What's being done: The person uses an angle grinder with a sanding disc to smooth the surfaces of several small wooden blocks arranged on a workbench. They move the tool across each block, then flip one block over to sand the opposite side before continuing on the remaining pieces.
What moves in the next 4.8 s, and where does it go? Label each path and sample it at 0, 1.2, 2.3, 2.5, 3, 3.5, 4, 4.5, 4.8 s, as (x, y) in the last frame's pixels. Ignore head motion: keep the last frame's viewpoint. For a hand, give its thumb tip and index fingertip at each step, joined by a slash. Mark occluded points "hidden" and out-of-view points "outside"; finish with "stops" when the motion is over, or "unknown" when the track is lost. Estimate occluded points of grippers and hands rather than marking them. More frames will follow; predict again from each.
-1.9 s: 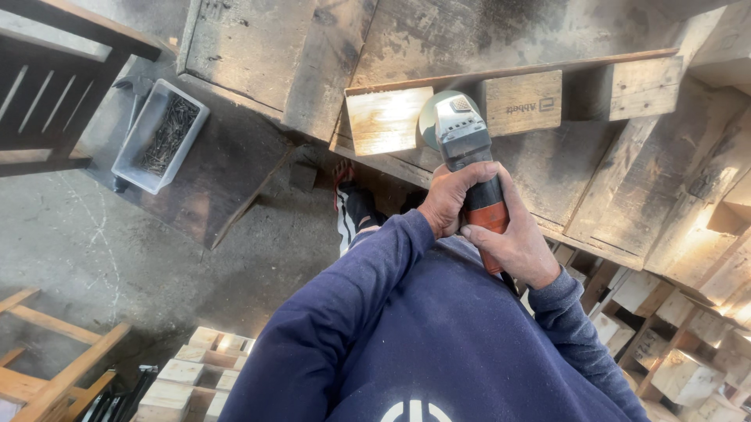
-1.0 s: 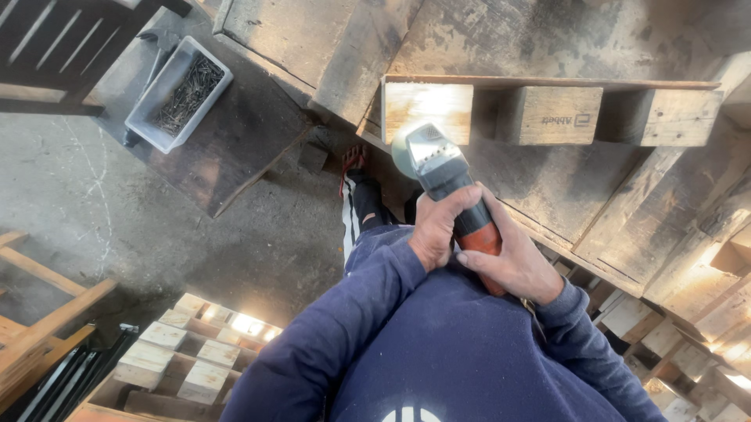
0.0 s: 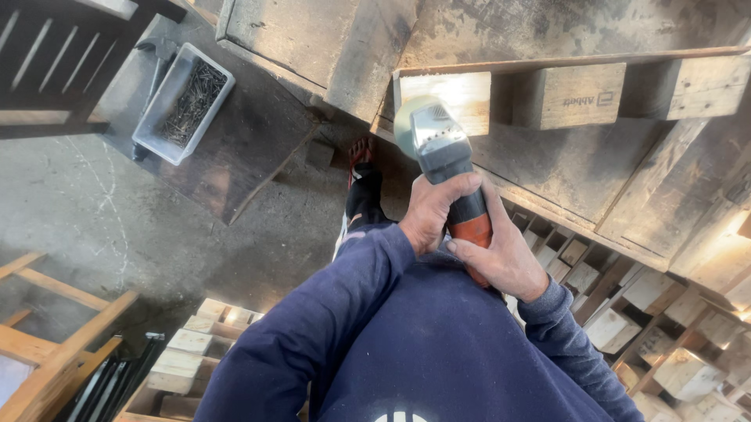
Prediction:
orange and black angle grinder: (449, 170) (431, 202) (508, 197) (465, 196) (455, 202) (490, 205) (451, 180) (495, 182) (510, 189)
left hand: (473, 187)/(473, 182) (455, 212)/(455, 203) (531, 213)/(525, 205) (492, 213)/(487, 202) (479, 217)/(478, 205) (515, 221)/(510, 210) (474, 190)/(475, 183) (519, 197)/(514, 187) (533, 203)/(528, 194)
right hand: (456, 250)/(480, 180) (440, 272)/(464, 196) (493, 262)/(530, 204) (466, 263)/(495, 195) (459, 268)/(483, 198) (486, 269)/(518, 205) (460, 254)/(487, 177) (490, 254)/(527, 186) (500, 256)/(541, 195)

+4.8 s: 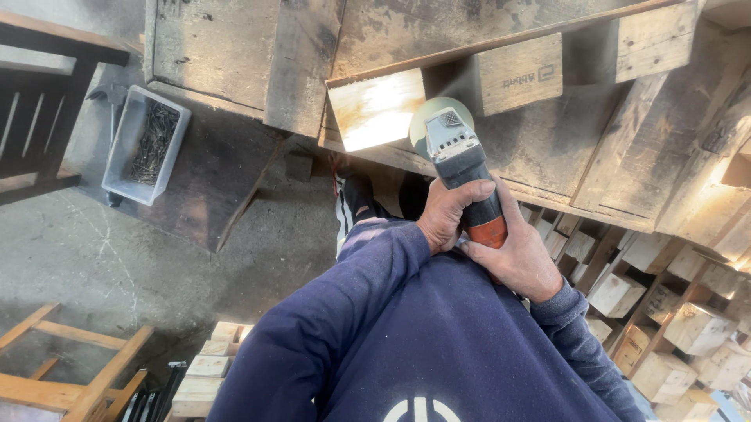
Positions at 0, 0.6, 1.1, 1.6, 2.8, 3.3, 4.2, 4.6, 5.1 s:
orange and black angle grinder: (465, 175) (402, 170) (437, 167) (454, 167) (420, 173) (403, 168) (441, 153) (393, 138) (417, 141)
left hand: (486, 185)/(485, 177) (420, 176)/(425, 167) (459, 174)/(459, 166) (478, 177)/(476, 170) (443, 181)/(445, 174) (425, 173)/(430, 165) (461, 161)/(463, 154) (407, 139)/(418, 134) (433, 142)/(440, 139)
right hand: (465, 244)/(499, 176) (425, 244)/(438, 163) (447, 240)/(472, 163) (458, 239)/(490, 168) (439, 248)/(458, 170) (427, 240)/(440, 159) (447, 228)/(476, 151) (419, 213)/(433, 129) (435, 213)/(455, 133)

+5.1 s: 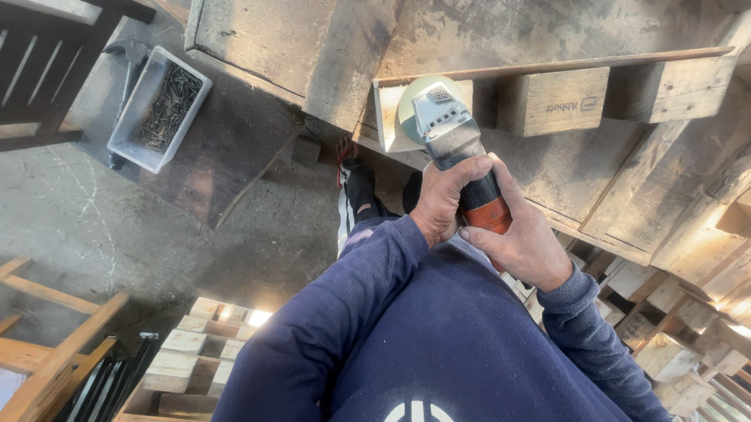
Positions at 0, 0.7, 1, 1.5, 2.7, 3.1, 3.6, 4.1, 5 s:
orange and black angle grinder: (461, 157) (505, 160) (447, 156) (390, 168) (491, 198) (487, 207) (508, 211) (507, 135) (480, 74)
left hand: (481, 163)/(484, 159) (529, 169)/(524, 168) (476, 166)/(472, 166) (421, 178)/(412, 170) (516, 221)/(509, 211) (512, 230)/(506, 222) (538, 216)/(527, 205) (538, 146)/(531, 135) (510, 74)/(498, 62)
right hand: (468, 232)/(500, 155) (491, 234)/(531, 166) (441, 236)/(474, 167) (406, 252)/(423, 171) (479, 277)/(520, 213) (477, 286)/(516, 221) (508, 280)/(535, 208) (529, 210)/(541, 127) (520, 142)/(512, 52)

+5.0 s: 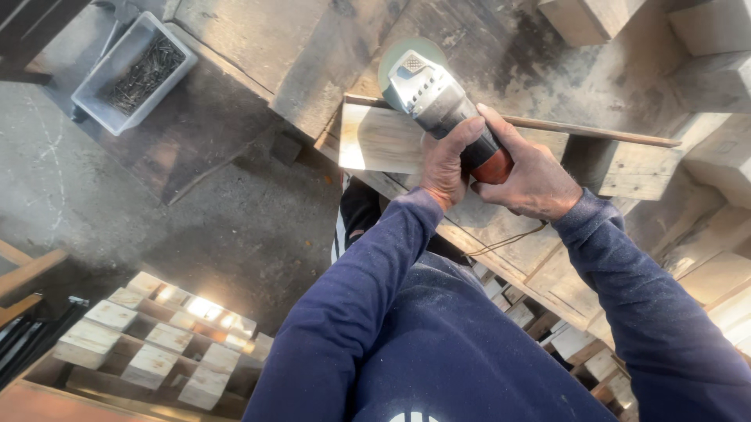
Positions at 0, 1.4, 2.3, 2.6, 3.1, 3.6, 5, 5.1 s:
orange and black angle grinder: (449, 116) (668, 165) (738, 180) (738, 183) (715, 173) (661, 205) (524, 256) (524, 260)
left hand: (474, 123)/(471, 108) (703, 182)/(686, 169) outside/(746, 190) outside/(746, 191) (744, 192)/(722, 183) (703, 226)/(677, 210) (552, 275)/(540, 260) (552, 281)/(540, 267)
right hand: (478, 190)/(483, 101) (677, 237)/(698, 165) (714, 237)/outside (714, 239)/outside (699, 232)/(747, 175) (657, 276)/(682, 208) (509, 326)/(545, 267) (508, 331)/(542, 273)

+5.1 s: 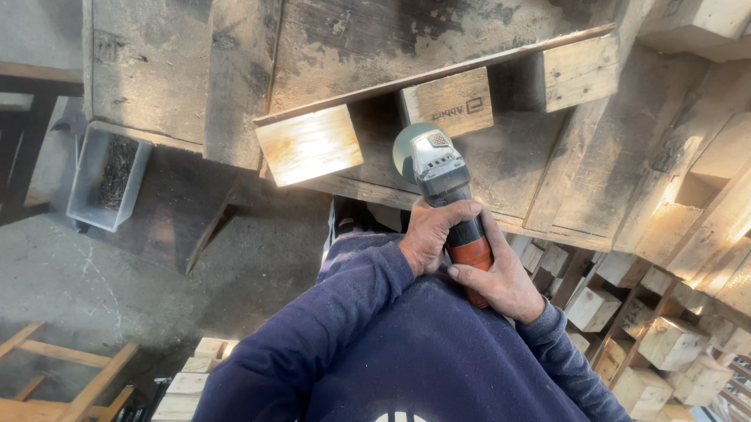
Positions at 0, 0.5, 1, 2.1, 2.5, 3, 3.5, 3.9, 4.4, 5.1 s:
orange and black angle grinder: (449, 198) (460, 206) (464, 149) (484, 193) (503, 187) (467, 205) (511, 195) (536, 175) (483, 165) (510, 161)
left hand: (475, 208)/(469, 199) (486, 219)/(481, 211) (486, 157)/(484, 156) (509, 206)/(507, 203) (526, 199)/(522, 191) (494, 216)/(488, 206) (534, 207)/(528, 197) (560, 190)/(553, 184) (507, 174)/(503, 169) (533, 172)/(524, 166)
right hand: (451, 270)/(480, 205) (460, 278)/(490, 213) (463, 225)/(494, 155) (481, 263)/(514, 199) (493, 254)/(525, 195) (475, 273)/(497, 207) (506, 259)/(536, 198) (522, 244)/(559, 187) (488, 234)/(515, 168) (507, 227)/(538, 164)

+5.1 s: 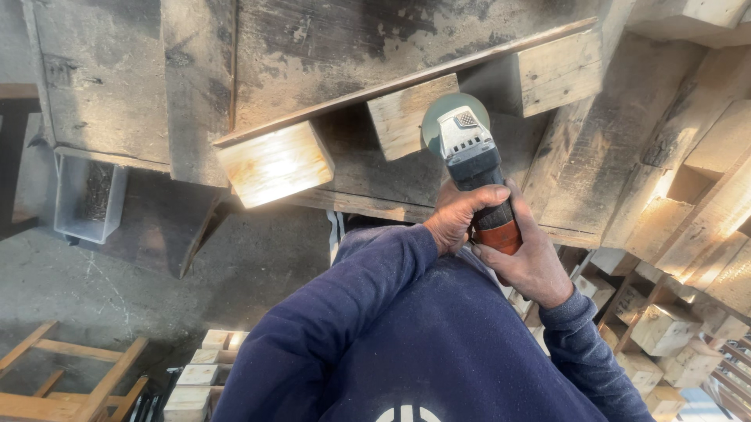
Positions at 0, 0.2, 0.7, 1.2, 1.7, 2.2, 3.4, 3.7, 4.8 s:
orange and black angle grinder: (479, 177) (485, 176) (511, 166) (445, 201) (478, 193) (497, 194) (482, 162) (480, 184) (469, 162)
left hand: (501, 193)/(497, 180) (509, 191)/(503, 182) (532, 182)/(527, 170) (468, 214)/(468, 200) (501, 207)/(498, 196) (522, 209)/(519, 202) (508, 173)/(500, 167) (508, 186)/(506, 183) (493, 170)/(493, 168)
right hand: (477, 249)/(510, 179) (482, 247)/(516, 178) (495, 239)/(541, 175) (458, 272)/(477, 198) (479, 265)/(506, 196) (492, 266)/(524, 201) (487, 243)/(516, 174) (482, 254)/(507, 188) (474, 239)/(503, 171)

